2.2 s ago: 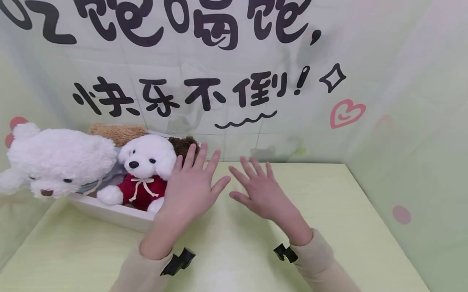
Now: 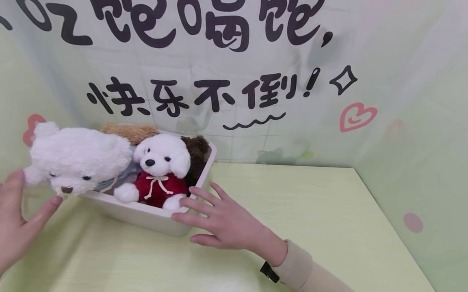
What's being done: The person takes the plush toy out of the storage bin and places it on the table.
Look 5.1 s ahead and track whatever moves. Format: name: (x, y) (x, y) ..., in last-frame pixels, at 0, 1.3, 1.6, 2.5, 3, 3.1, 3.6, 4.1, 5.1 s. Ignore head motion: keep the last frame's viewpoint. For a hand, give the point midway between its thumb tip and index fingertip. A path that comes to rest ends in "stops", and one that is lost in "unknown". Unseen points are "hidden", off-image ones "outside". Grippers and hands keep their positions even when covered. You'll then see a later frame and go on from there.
white plastic storage bin: (143, 208) (173, 203) (179, 203) stops
white plush dog in red hoodie: (159, 173) (159, 173) (159, 173) (159, 173) (202, 166) (202, 166) (203, 164) (205, 162) (207, 158)
left hand: (40, 181) (88, 196) (96, 196) (95, 197) (92, 191) stops
right hand: (177, 227) (223, 208) (230, 208) (209, 165) (192, 154) (191, 153) (193, 152) (194, 152) (196, 147)

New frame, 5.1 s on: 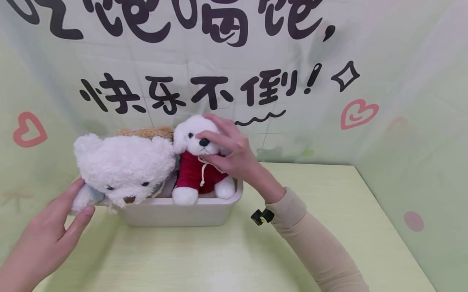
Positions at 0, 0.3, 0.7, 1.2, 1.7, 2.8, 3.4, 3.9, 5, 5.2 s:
white plush dog in red hoodie: (202, 161) (203, 157) (204, 156) (215, 146) (231, 138) (274, 145) (266, 153) (257, 160) (255, 167) (254, 168)
right hand: (193, 146) (193, 142) (195, 142) (211, 132) (229, 127) (273, 136) (261, 149) (250, 157) (248, 172) (248, 177)

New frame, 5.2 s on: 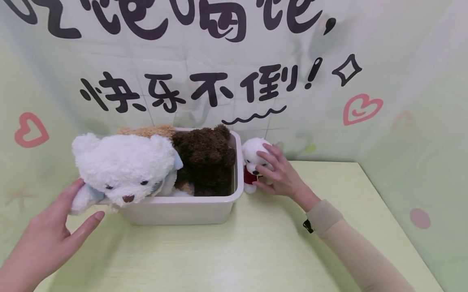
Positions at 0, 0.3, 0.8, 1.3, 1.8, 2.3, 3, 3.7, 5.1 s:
white teddy bear in blue hoodie: (126, 173) (126, 173) (126, 173) (126, 173) (126, 173) (126, 173) (116, 174) (112, 172) (131, 150)
right hand: (249, 174) (250, 171) (247, 163) (211, 157) (173, 153) (126, 171) (107, 185) (107, 185) (128, 150)

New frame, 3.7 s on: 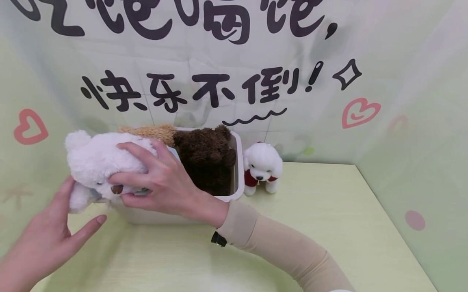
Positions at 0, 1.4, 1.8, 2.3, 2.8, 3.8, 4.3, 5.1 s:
white teddy bear in blue hoodie: (113, 171) (134, 149) (166, 134) (195, 127) (228, 115) (320, 113) (331, 143) (318, 174)
left hand: (87, 195) (94, 198) (103, 197) (104, 194) (103, 192) (100, 180) stops
right hand: (110, 184) (132, 149) (168, 124) (203, 113) (248, 97) (351, 91) (356, 118) (324, 148)

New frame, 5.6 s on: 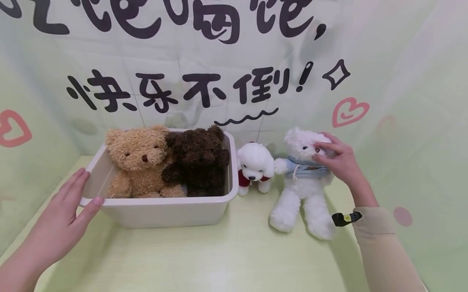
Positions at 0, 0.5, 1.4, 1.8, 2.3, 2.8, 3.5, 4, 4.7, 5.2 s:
white teddy bear in blue hoodie: (305, 178) (306, 181) (302, 180) (301, 181) (300, 181) (306, 168) stops
right hand: (308, 152) (302, 153) (296, 153) (295, 153) (294, 154) (295, 150) (279, 142) (218, 148) (184, 150) (181, 156)

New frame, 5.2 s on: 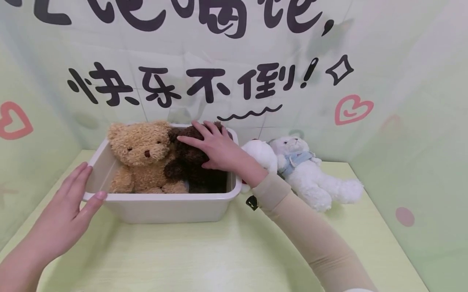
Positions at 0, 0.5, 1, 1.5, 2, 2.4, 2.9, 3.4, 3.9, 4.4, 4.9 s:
dark brown teddy bear: (195, 160) (194, 160) (194, 158) (196, 153) (206, 140) (208, 135) (213, 125) (218, 121) (236, 114) (268, 131) (275, 171)
right hand: (184, 152) (184, 153) (185, 149) (185, 142) (199, 125) (203, 118) (213, 104) (226, 99) (248, 90) (284, 103) (284, 141)

